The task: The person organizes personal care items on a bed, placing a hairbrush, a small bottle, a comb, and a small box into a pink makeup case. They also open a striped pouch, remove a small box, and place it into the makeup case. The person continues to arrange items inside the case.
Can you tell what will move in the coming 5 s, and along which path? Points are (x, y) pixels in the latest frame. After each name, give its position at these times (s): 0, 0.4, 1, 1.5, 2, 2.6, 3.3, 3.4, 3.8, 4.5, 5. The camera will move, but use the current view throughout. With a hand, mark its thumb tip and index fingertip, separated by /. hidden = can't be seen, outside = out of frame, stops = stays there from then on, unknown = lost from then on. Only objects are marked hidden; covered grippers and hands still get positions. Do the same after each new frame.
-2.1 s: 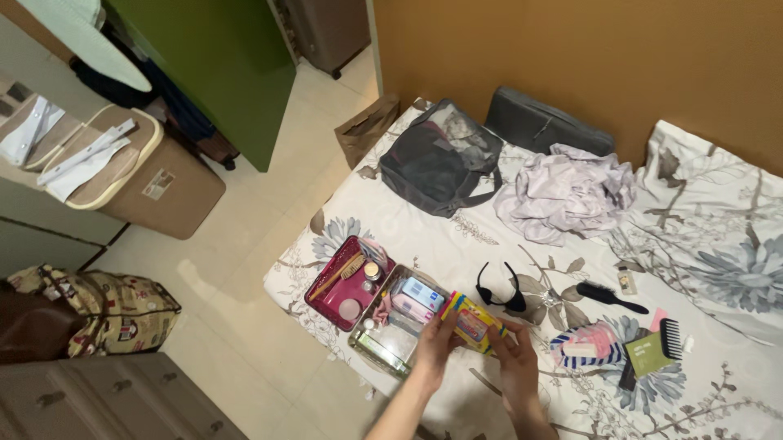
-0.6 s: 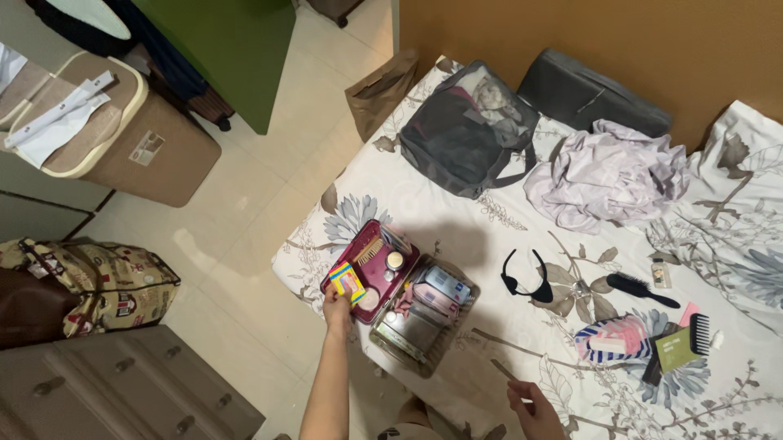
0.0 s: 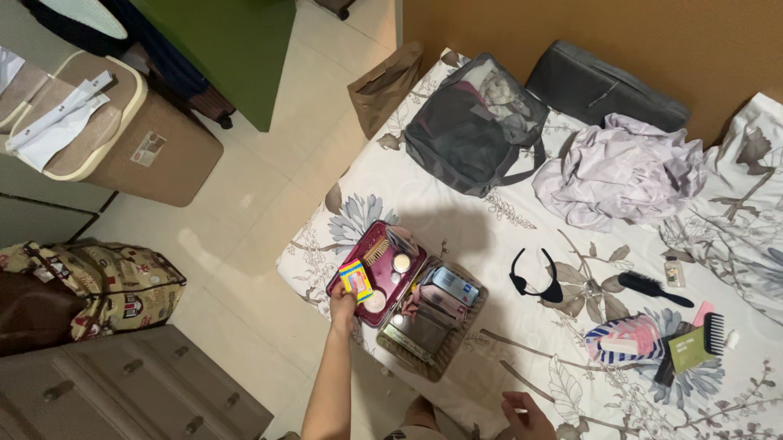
yellow box: (356, 281) (351, 279) (354, 280) (362, 287) (361, 290) (437, 334) (432, 316) stops
left hand: (357, 280)/(354, 273) (355, 281)/(350, 274) (351, 287)/(345, 278) (358, 290)/(355, 283) (355, 293)/(353, 285) (428, 341)/(438, 330) (425, 310)/(417, 308) (430, 312)/(424, 314) (433, 323)/(427, 319) (504, 422)/(497, 396) (554, 375)/(538, 352)
right hand: (500, 399)/(503, 389) (502, 399)/(505, 388) (503, 403)/(506, 392) (505, 403)/(506, 393) (506, 400)/(508, 392) (520, 411)/(521, 400) (531, 438)/(533, 429) outside/(538, 431) (569, 433)/(566, 430) (610, 347)/(619, 330) (634, 364)/(652, 355)

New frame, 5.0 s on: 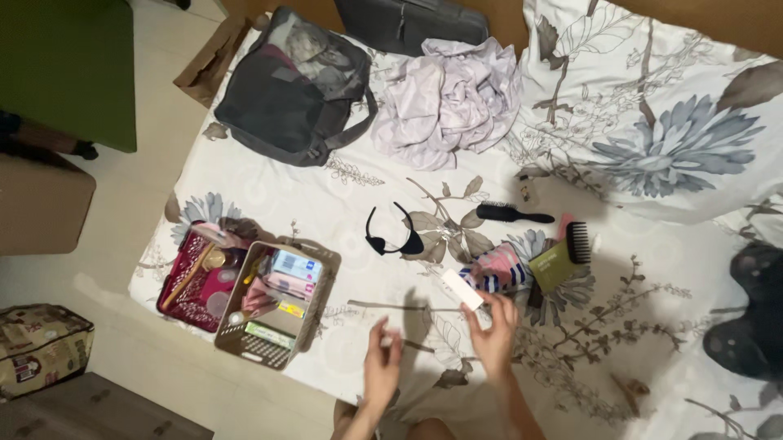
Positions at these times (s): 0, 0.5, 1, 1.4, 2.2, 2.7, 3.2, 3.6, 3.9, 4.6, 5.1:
small white box: (462, 290) (383, 329) (319, 328) (303, 338) (314, 328) (304, 327) (291, 325) stops
blue and pink striped pouch: (497, 270) (497, 270) (497, 270) (497, 270) (497, 270) (497, 270) (486, 272) (487, 269) (488, 267) (452, 300) (401, 329)
left hand: (397, 341)/(385, 321) (348, 323)/(346, 292) (296, 341)/(294, 311) (282, 345)/(285, 329) (309, 316)/(290, 312) (279, 315)/(261, 312) (447, 293)/(435, 291) (463, 282)/(465, 289) (468, 274)/(466, 281) (447, 281)/(448, 285) (390, 310)/(389, 320)
right hand: (467, 310)/(481, 296) (400, 345)/(412, 327) (341, 341)/(343, 322) (305, 359)/(316, 336) (423, 396)/(426, 382) (439, 390)/(442, 382) (487, 397)/(486, 385) (501, 410)/(499, 401) (506, 402)/(506, 390) (504, 365)/(505, 351) (393, 357)/(401, 328)

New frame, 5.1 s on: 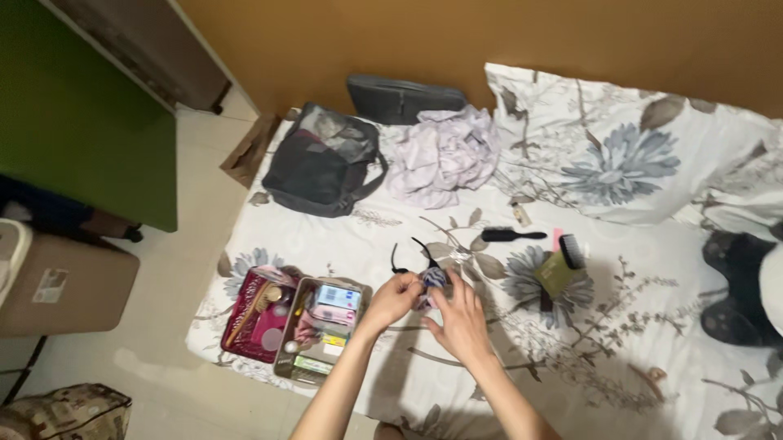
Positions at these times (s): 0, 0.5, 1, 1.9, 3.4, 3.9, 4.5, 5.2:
blue and pink striped pouch: (432, 286) (391, 304) (368, 316) (381, 325) (255, 303) (283, 309) stops
left hand: (420, 285)/(419, 294) (377, 313)/(377, 306) (358, 326)/(360, 317) (363, 322)/(368, 314) (265, 320)/(247, 304) (287, 323)/(276, 303) (284, 314)/(277, 302) (301, 311)/(283, 305)
right hand: (427, 315)/(431, 290) (411, 332)/(424, 316) (381, 337)/(377, 298) (397, 314)/(388, 302) (303, 345)/(300, 335) (385, 359)/(384, 351) (387, 364)/(388, 356) (385, 369)/(384, 362)

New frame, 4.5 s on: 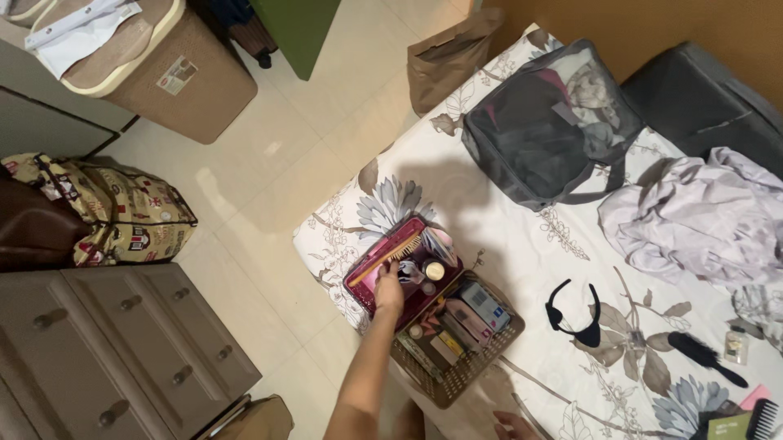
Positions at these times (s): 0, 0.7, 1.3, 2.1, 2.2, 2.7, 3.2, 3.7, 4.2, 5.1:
wooden hairbrush: (385, 259) (385, 259) (385, 259) (385, 259) (385, 259) (385, 259) (385, 259) (385, 259) (372, 266) (358, 274)
left hand: (398, 278)/(395, 258) (415, 282)/(398, 261) (417, 281)/(400, 249) (409, 266)/(411, 251) (407, 264)/(411, 250) (409, 263)/(415, 246) (409, 276)/(408, 248) (364, 280)/(367, 261) (351, 305)/(351, 277) (407, 281)/(414, 247)
right hand: (492, 415)/(494, 403) (489, 422)/(489, 410) (463, 345)/(465, 322) (433, 277)/(436, 266) (432, 275)/(435, 267) (434, 270)/(436, 261) (438, 277)/(439, 252) (453, 368)/(459, 344) (475, 387)/(482, 366) (478, 390)/(481, 371)

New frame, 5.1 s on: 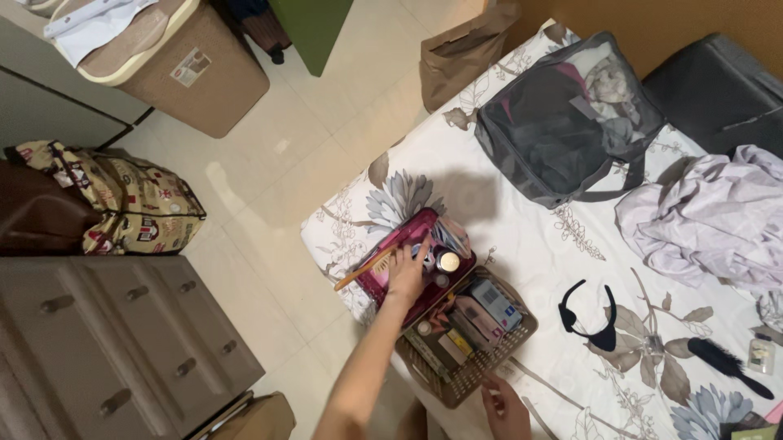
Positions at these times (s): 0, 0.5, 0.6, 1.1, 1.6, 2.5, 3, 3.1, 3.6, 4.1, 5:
blue and pink striped pouch: (420, 255) (421, 247) (420, 245) (421, 243) (417, 241) (423, 240) (432, 246) stops
bottle with round pale pink lid: (402, 296) (402, 296) (402, 296) (402, 296) (402, 296) (402, 296) (402, 296) (403, 297) (399, 289) (406, 283) (414, 266)
left hand: (414, 276)/(423, 241) (403, 241)/(413, 228) (404, 237)/(412, 224) (421, 262)/(402, 245) (404, 258)/(404, 247) (411, 277)/(415, 256) (387, 275)/(391, 266) (401, 295)/(403, 277) (399, 280)/(396, 277) (423, 294)/(396, 269) (409, 276)/(402, 266)
right hand: (484, 390)/(488, 370) (495, 397)/(497, 383) (495, 399)/(496, 383) (488, 400)/(490, 384) (489, 402)/(492, 386) (487, 378)/(491, 361) (509, 404)/(512, 387) (513, 408)/(516, 390) outside/(534, 428) outside/(522, 427) outside/(539, 436)

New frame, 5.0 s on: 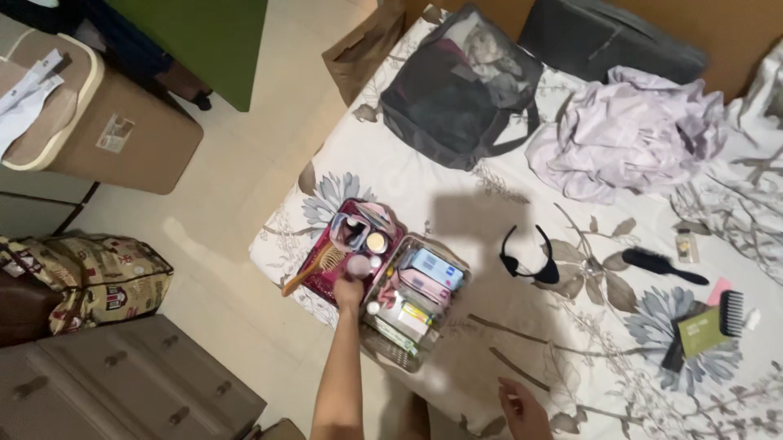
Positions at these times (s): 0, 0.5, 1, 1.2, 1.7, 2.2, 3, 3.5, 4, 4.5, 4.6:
small bottle with white cap: (373, 308) (373, 308) (373, 308) (373, 308) (380, 309) (348, 292) (359, 281) (355, 282) (371, 282) stops
left hand: (355, 275)/(348, 268) (446, 334)/(455, 343) (409, 343)/(401, 323) (378, 332)/(379, 301) (380, 325)/(385, 308) (341, 303)/(338, 287) (352, 285)/(346, 278) (359, 291)/(358, 273) (378, 289)/(367, 271) (367, 286)/(361, 269) (366, 290)/(359, 273)
right hand: (500, 394)/(499, 380) (541, 388)/(535, 369) (589, 397)/(583, 381) (567, 395)/(563, 379) (525, 406)/(521, 387) (503, 394)/(498, 377) (505, 398)/(501, 382) (492, 388)/(489, 372) (456, 364)/(451, 347) (465, 367)/(460, 352) (470, 369)/(465, 352)

